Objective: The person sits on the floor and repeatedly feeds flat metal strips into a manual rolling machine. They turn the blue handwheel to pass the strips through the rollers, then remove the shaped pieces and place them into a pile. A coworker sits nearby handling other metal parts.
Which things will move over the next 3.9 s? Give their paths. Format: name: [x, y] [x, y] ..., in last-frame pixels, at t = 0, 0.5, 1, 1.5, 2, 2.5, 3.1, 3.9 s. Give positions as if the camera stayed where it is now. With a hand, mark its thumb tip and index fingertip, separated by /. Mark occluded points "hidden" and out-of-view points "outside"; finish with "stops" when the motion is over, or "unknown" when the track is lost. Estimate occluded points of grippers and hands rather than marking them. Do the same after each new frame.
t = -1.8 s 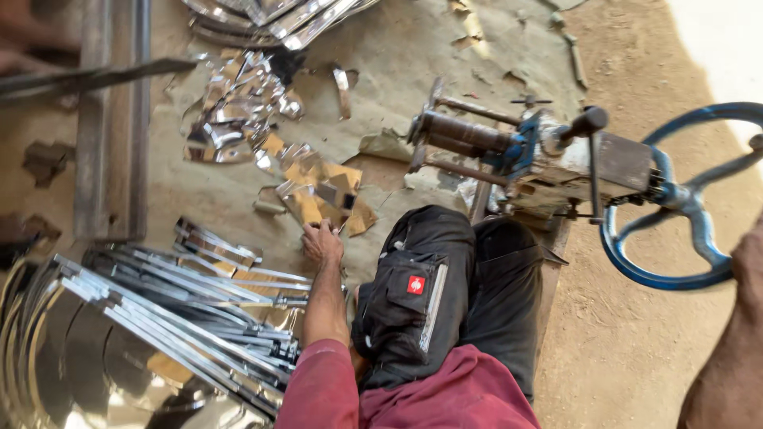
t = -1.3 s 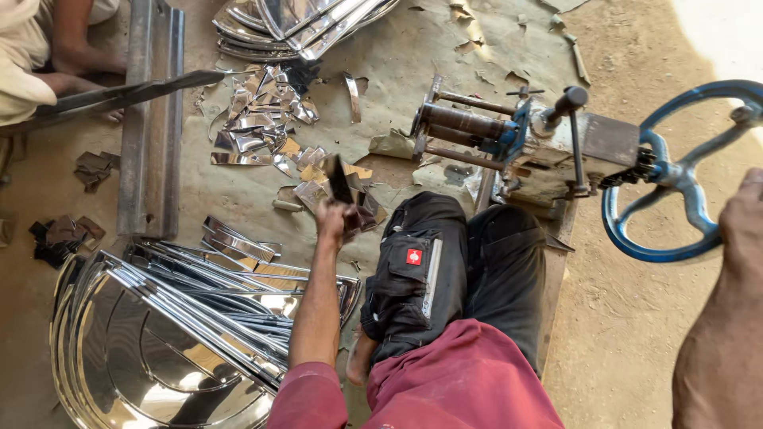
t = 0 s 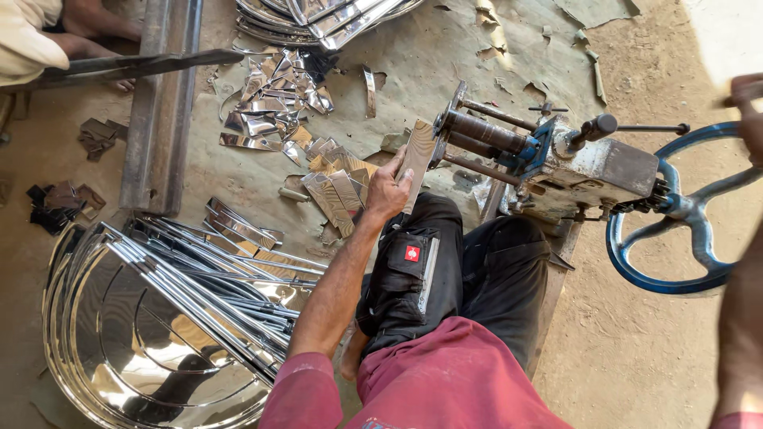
blue handwheel: [687, 207] [690, 208] [700, 212] [700, 212] [693, 208] [695, 208] [706, 206] [715, 206]
flat shiny metal strip: [415, 162] [416, 163] [416, 165] [417, 162] [419, 151] [420, 143] [427, 117] [437, 92]
left hand: [410, 172]/[403, 144] [409, 170]/[406, 143] [411, 169]/[407, 142] [410, 168]/[406, 141] [414, 153]/[412, 126] [415, 144]/[410, 128] [425, 115]/[426, 111] [435, 87]/[435, 85]
right hand: [674, 126]/[677, 130] [747, 229]/[745, 229] [657, 160]/[689, 162] [670, 104]/[688, 71] outside/[759, 245] [758, 163]/[752, 176] [704, 263]/[735, 274] [695, 271]/[722, 276]

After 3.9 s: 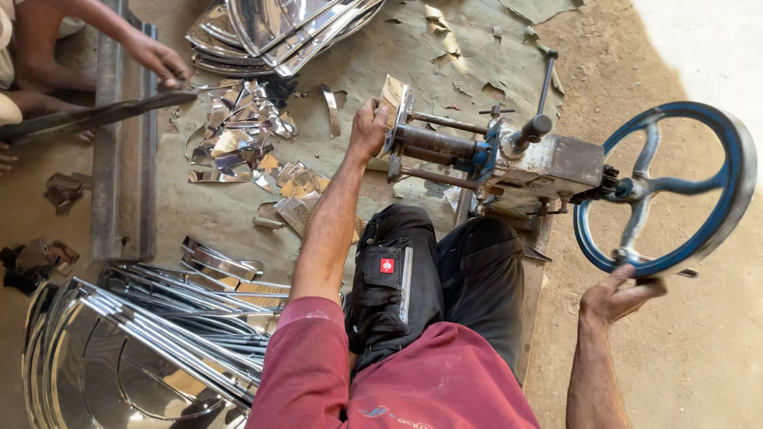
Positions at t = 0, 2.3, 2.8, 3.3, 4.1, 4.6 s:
blue handwheel: [658, 191] hidden hidden [600, 236] [633, 197] [632, 194]
flat shiny metal strip: hidden outside outside [276, 274] [364, 179] [369, 169]
left hand: [385, 106]/[386, 103] outside outside [278, 281]/[283, 277] [362, 176]/[359, 153] [365, 165]/[362, 144]

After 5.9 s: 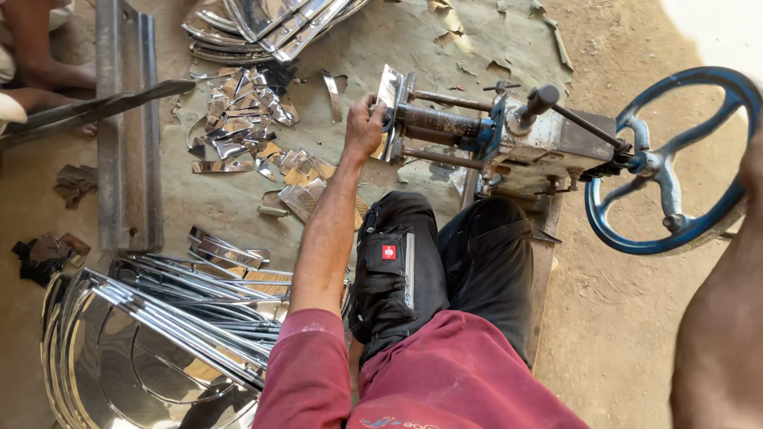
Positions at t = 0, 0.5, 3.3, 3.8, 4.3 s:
blue handwheel: [668, 162] [663, 160] [589, 227] [658, 161] [675, 165]
roller adjustment screw lever: [587, 124] [587, 124] [587, 124] [587, 124] [571, 127]
flat shiny metal strip: [386, 107] [395, 76] hidden hidden hidden
flat shiny metal strip: hidden hidden [189, 385] [365, 167] [375, 162]
left hand: [382, 102]/[386, 96] [389, 69]/[393, 69] [199, 395]/[213, 383] [362, 171]/[352, 139] [373, 166]/[364, 137]
right hand: [728, 131]/[751, 137] [646, 240]/[670, 242] [506, 113]/[511, 92] [658, 98]/[671, 86] [595, 145]/[607, 139]

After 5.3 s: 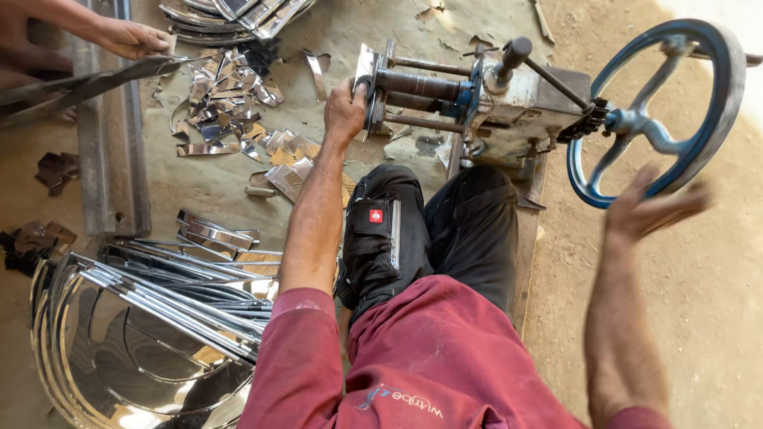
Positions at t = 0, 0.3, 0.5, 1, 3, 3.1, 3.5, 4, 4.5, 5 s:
flat shiny metal strip: [362, 86] [364, 77] [367, 62] [370, 37] hidden hidden hidden hidden hidden hidden
flat shiny metal strip: hidden hidden hidden hidden [367, 122] [360, 115] [361, 108] [362, 83] [366, 53] [373, 41]
left hand: [361, 83]/[361, 81] [364, 75]/[364, 76] [365, 61]/[364, 63] [372, 29]/[370, 32] [365, 119]/[359, 91] [361, 117]/[355, 91] [358, 108]/[349, 84] [361, 85]/[358, 89] [365, 46]/[366, 55] [370, 38]/[369, 45]
right hand: [663, 158]/[718, 167] [714, 77]/[723, 80] [680, 169]/[681, 162] [683, 138]/[705, 137] unknown

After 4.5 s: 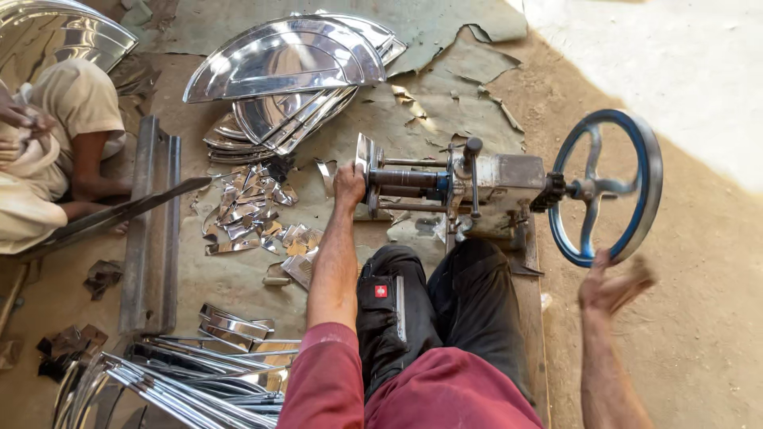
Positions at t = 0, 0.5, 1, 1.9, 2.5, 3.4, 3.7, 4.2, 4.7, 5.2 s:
roller adjustment screw lever: [475, 182] [475, 182] [471, 186] [440, 160] [440, 160] [440, 160] [440, 160] [440, 160] [435, 145] [506, 175]
flat shiny metal strip: [361, 162] [366, 152] [331, 155] [359, 209] [361, 191] [365, 165] [367, 157] [315, 160] [313, 273] [349, 249]
left hand: [360, 157]/[361, 163] [363, 151]/[363, 155] [327, 152]/[326, 143] [358, 212]/[351, 194] [358, 191]/[358, 185] [361, 166]/[362, 162] [362, 158]/[362, 153] [321, 155]/[316, 154] [319, 294]/[312, 279] [347, 248]/[358, 250]
right hand: [612, 236]/[641, 244] [646, 191]/[652, 195] [446, 231]/[460, 198] [639, 130]/[645, 155] [624, 129]/[668, 117] [631, 131]/[651, 142] [649, 200]/[649, 198] [482, 215]/[495, 195] [436, 161]/[465, 167] [367, 252]/[375, 251]

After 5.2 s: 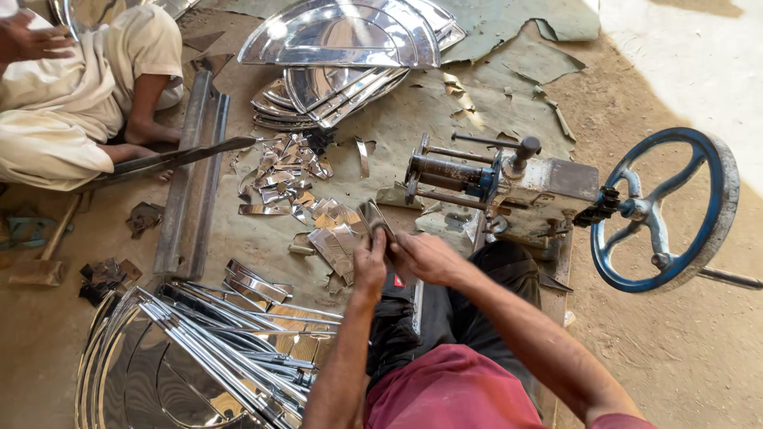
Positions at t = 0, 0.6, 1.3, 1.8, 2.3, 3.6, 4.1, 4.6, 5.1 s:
roller adjustment screw lever: [489, 142] [489, 142] [489, 142] [489, 142] [550, 181] [574, 164] [564, 147] [572, 148] [572, 148]
flat shiny metal strip: [379, 231] [392, 208] [394, 202] [398, 200] [398, 200] [399, 201] [398, 200] [394, 193] [399, 191]
left hand: [377, 230]/[387, 234] [392, 210]/[384, 187] [392, 200]/[389, 182] [393, 201]/[389, 182] [395, 198]/[392, 181] [394, 196]/[391, 182] [395, 195]/[392, 181] [395, 192]/[392, 177] [401, 183]/[397, 186]
right hand: [397, 237]/[405, 237] [609, 172]/[592, 199] [642, 274]/[666, 268] [728, 204]/[719, 214] [573, 212]/[592, 196] [701, 195]/[745, 203] [583, 127]/[570, 134] [714, 163]/[730, 179] [728, 183]/outside

